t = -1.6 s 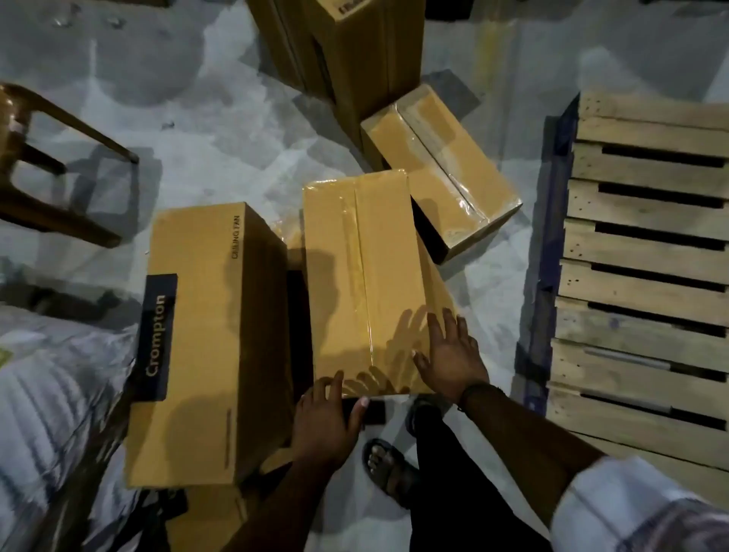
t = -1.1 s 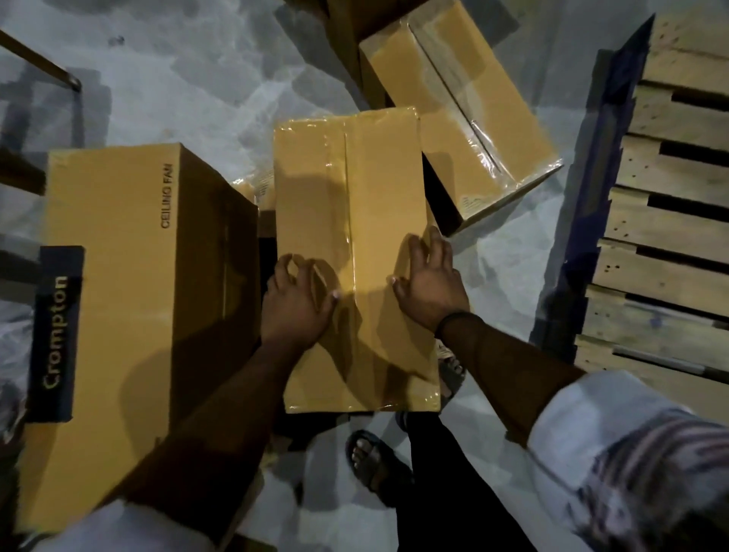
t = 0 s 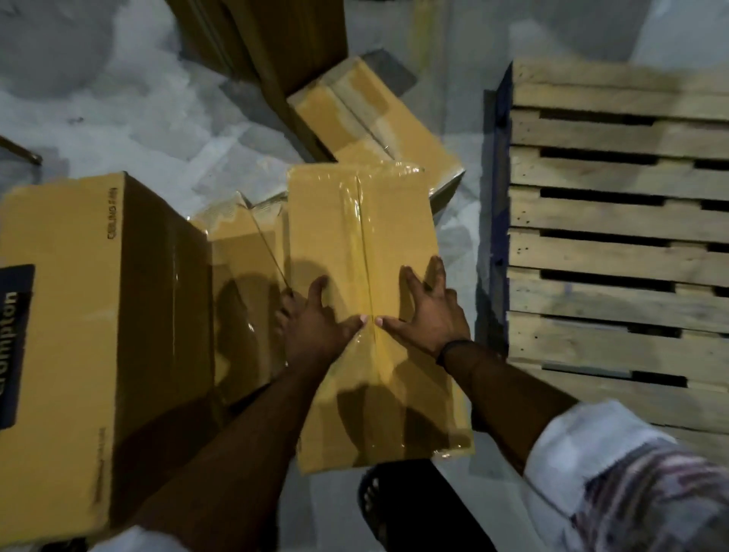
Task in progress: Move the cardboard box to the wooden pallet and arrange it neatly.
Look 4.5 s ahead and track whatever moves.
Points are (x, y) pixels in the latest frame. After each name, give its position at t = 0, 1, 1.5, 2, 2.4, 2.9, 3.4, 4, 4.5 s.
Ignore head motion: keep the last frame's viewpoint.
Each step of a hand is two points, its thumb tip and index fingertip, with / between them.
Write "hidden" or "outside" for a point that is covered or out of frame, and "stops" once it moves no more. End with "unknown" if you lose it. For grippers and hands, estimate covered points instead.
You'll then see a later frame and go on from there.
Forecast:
taped brown cardboard box: (374, 313) (697, 455) (667, 358) (673, 377) (675, 407) (703, 437) (702, 436) (690, 432) (691, 433)
left hand: (368, 318)/(325, 278) (638, 457)/(592, 384) (596, 392)/(557, 337) (573, 488)/(567, 420) (570, 472)/(563, 419) (581, 487)/(583, 434) (578, 487)/(577, 434) (562, 490)/(567, 438) (557, 482)/(570, 435)
right hand: (379, 320)/(409, 265) (656, 441)/(692, 392) (643, 397)/(658, 354) (651, 490)/(670, 430) (654, 490)/(669, 446) (681, 516)/(694, 476) (684, 515)/(695, 477) (675, 514)/(686, 473) (675, 509)/(685, 470)

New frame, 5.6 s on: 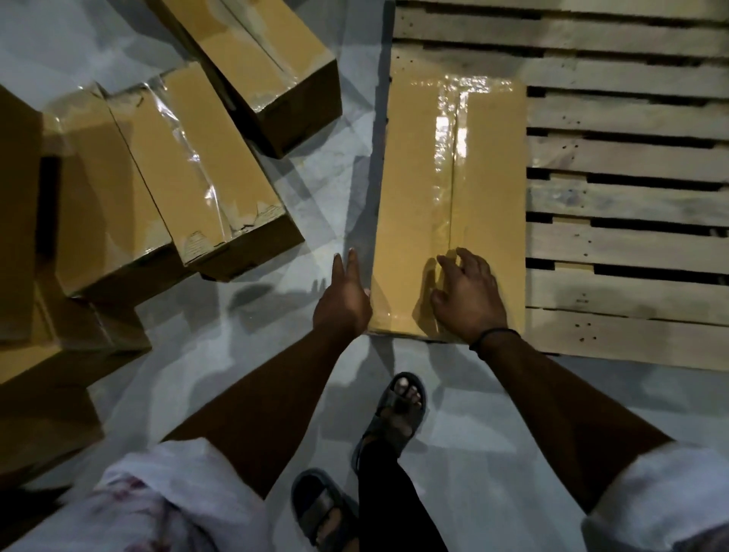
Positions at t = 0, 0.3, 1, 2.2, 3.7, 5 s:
taped brown cardboard box: (451, 207) (457, 211) (459, 236) (463, 244) (451, 209) (448, 201)
left hand: (366, 290)/(350, 249) (360, 243)/(337, 209) (392, 182)/(373, 159) (381, 184)/(381, 160) (374, 332)/(383, 282) (370, 331)/(379, 284)
right hand: (437, 295)/(444, 259) (421, 240)/(425, 205) (410, 143)/(417, 106) (389, 98)/(395, 70) (426, 320)/(442, 277) (476, 347)/(496, 307)

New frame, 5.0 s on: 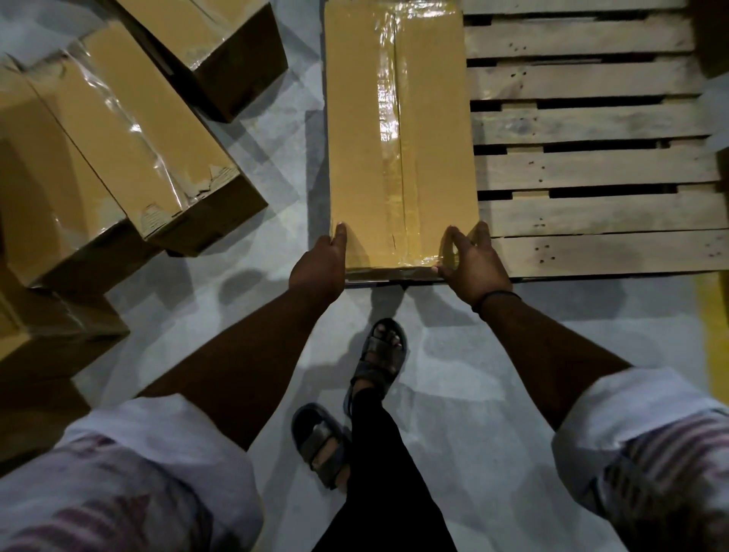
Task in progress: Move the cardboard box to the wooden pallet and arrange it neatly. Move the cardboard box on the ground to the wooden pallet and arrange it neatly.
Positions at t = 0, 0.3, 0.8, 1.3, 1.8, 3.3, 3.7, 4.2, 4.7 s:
taped brown cardboard box: (401, 139) (402, 136) (398, 173) stops
taped brown cardboard box: hidden hidden outside outside outside outside outside outside (702, 226)
left hand: (336, 269)/(338, 222) (330, 285)/(325, 234) (292, 352)/(255, 251) outside unknown
right hand: (437, 269)/(452, 230) (419, 269)/(433, 229) (383, 298)/(406, 219) outside unknown

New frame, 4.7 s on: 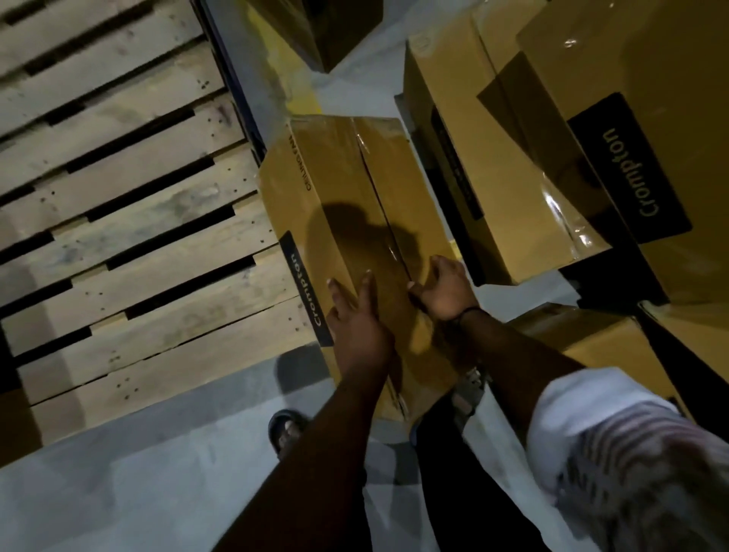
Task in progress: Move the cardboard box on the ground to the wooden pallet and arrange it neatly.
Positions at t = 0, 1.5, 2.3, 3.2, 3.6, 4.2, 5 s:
taped brown cardboard box: (359, 256) (168, 311) (73, 302) (69, 286) (61, 281) stops
left hand: (381, 318)/(369, 270) outside outside outside outside outside outside
right hand: (404, 281)/(433, 262) (6, 438)/(19, 373) outside outside outside outside outside

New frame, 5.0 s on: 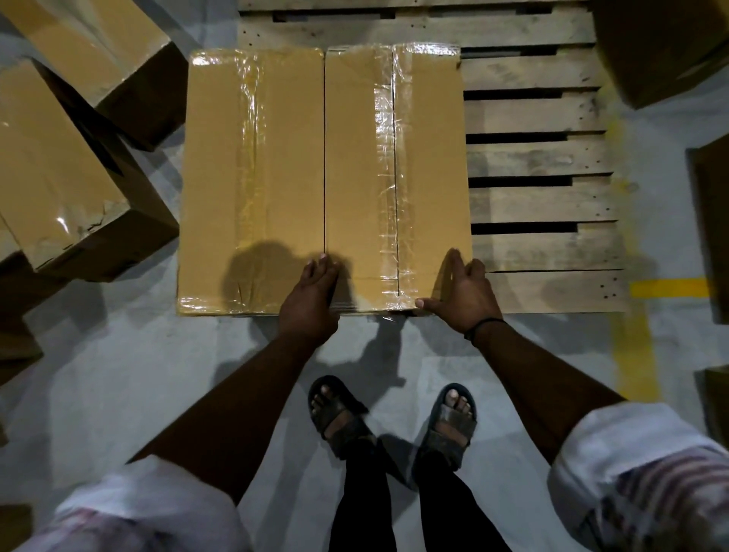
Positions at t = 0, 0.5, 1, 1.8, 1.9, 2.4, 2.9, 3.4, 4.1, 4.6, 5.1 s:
taped brown cardboard box: (396, 179) (396, 180) (395, 178) (394, 181) (395, 181) (396, 180) (360, 211) stops
left hand: (334, 313)/(335, 261) (339, 316)/(336, 264) (329, 283)/(323, 271) (319, 290)/(322, 274) (320, 288)/(322, 269) (334, 306)/(342, 269) (458, 376)/(472, 337) outside outside outside outside
right hand: (418, 304)/(456, 251) (422, 305)/(457, 251) (422, 294)/(456, 251) (422, 304)/(456, 254) (417, 305)/(443, 254) (404, 313)/(422, 262) (547, 359)/(593, 324) outside outside outside outside

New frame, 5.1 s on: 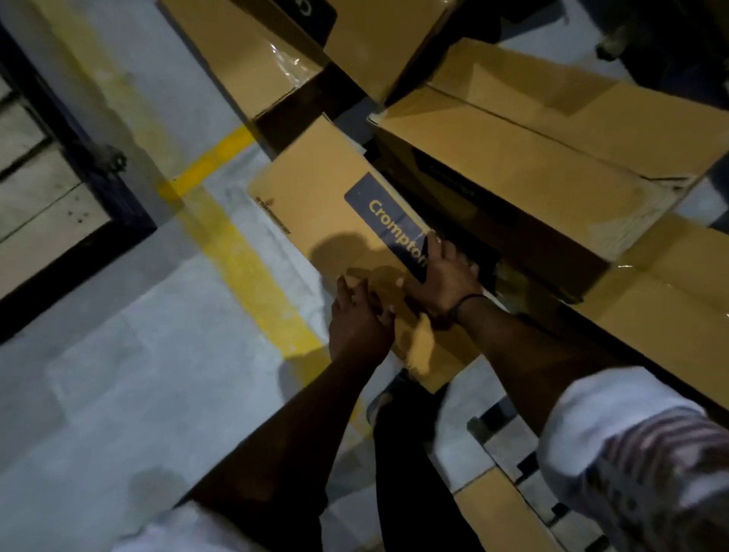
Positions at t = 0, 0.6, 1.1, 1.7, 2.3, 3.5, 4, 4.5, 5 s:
taped brown cardboard box: (364, 250) (321, 304) (303, 319) (68, 407) outside outside outside outside outside
left hand: (391, 304)/(362, 279) (314, 348)/(256, 338) (274, 372)/(229, 355) outside outside outside outside outside outside
right hand: (400, 278)/(435, 233) (352, 313)/(369, 273) (307, 345)/(318, 282) outside outside outside outside outside outside

